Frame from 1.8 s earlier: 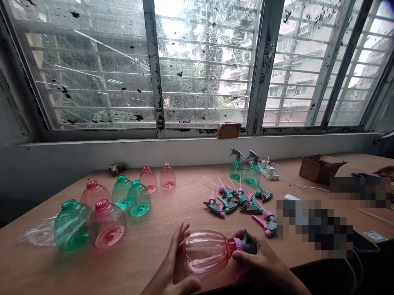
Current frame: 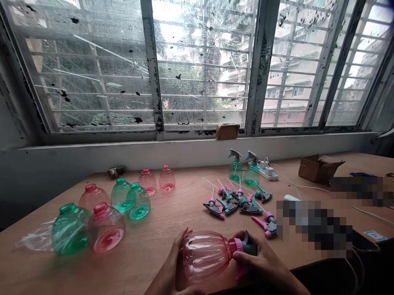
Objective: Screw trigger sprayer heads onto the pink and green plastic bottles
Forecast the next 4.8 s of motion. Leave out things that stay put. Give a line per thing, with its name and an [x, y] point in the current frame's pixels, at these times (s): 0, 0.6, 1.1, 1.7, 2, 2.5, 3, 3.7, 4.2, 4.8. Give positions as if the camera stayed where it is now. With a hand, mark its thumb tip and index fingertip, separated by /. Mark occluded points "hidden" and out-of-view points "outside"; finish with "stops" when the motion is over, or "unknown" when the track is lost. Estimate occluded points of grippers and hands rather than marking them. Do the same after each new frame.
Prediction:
left hand: [201, 290]/[187, 229] [192, 270]/[185, 227] [191, 267]/[188, 229] [192, 270]/[186, 228] [189, 274]/[185, 228] [189, 260]/[183, 227] [189, 257]/[185, 229] [195, 267]/[188, 231] [196, 287]/[190, 235] [197, 288]/[185, 227]

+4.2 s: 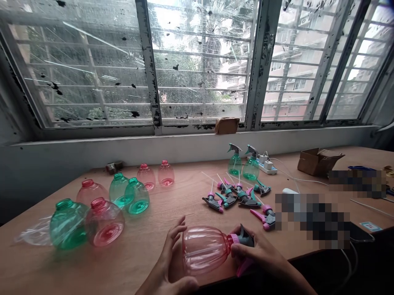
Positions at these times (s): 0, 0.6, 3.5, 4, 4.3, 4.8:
pink plastic bottle: [206, 250] [206, 251] [228, 161] [230, 168] stops
pink and grey trigger sprayer head: [243, 239] [244, 241] [237, 145] [234, 150] stops
left hand: [193, 279]/[188, 228] [194, 280]/[183, 221] [197, 285]/[202, 243] [201, 293]/[204, 247] [203, 290]/[205, 245] [199, 294]/[202, 244]
right hand: [229, 245]/[230, 242] [231, 247]/[233, 244] [232, 150]/[235, 146] unknown

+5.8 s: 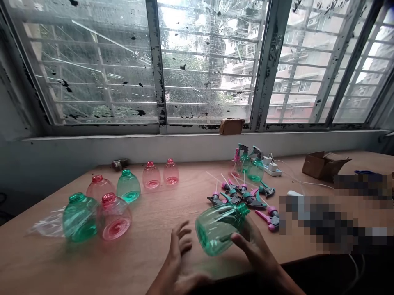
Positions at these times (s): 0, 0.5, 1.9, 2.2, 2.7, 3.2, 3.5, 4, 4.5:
green plastic bottle: [219, 229] [201, 237] [194, 229] [190, 226] [196, 232] [205, 244] [207, 245] stops
teal and grey trigger sprayer head: [255, 202] hidden [259, 202] [256, 209] [235, 228] [246, 240] stops
left hand: [212, 275]/[190, 228] [199, 251]/[191, 222] [187, 231]/[184, 221] [181, 226]/[181, 217] [185, 233]/[183, 220] [195, 251]/[189, 220] [200, 271]/[188, 220] [203, 277]/[189, 221] [197, 259]/[191, 222]
right hand: [230, 234]/[226, 216] [240, 208]/[239, 199] [268, 207]/[262, 203] [263, 206]/[260, 205] [241, 223]/[234, 214] [234, 253]/[229, 236] [234, 248]/[232, 240] [231, 247]/[233, 239] [230, 248]/[232, 241]

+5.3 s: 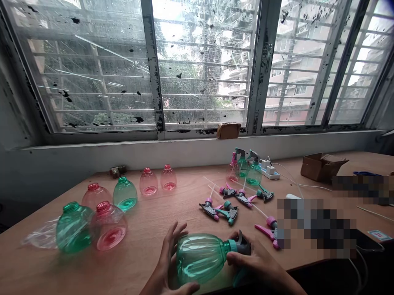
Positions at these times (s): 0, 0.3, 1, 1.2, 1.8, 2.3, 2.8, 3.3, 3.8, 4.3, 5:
left hand: [195, 278]/[179, 223] [184, 263]/[184, 228] [183, 261]/[181, 225] [185, 249]/[188, 233] [190, 260]/[185, 226] [185, 253]/[187, 229] [183, 252]/[185, 230] [182, 250]/[186, 230] [179, 247]/[184, 227] [183, 256]/[179, 223] [190, 269]/[188, 230]

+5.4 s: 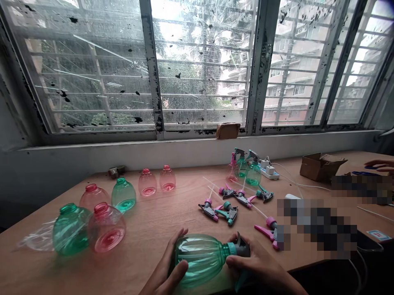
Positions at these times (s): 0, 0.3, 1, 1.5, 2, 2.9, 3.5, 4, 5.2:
left hand: [182, 260]/[184, 230] [195, 287]/[182, 228] [183, 252]/[183, 231] [181, 254]/[183, 229] [185, 260]/[183, 230] [195, 293]/[183, 229] [189, 276]/[183, 228] [192, 280]/[182, 227] [184, 265]/[185, 230]

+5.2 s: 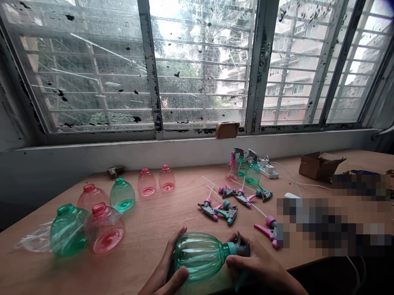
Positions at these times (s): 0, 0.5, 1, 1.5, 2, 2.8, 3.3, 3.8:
left hand: [183, 265]/[185, 230] [182, 267]/[184, 229] [180, 261]/[184, 229] [187, 266]/[186, 227] [190, 279]/[185, 229] [179, 255]/[183, 233] [188, 275]/[185, 230] [191, 278]/[186, 232]

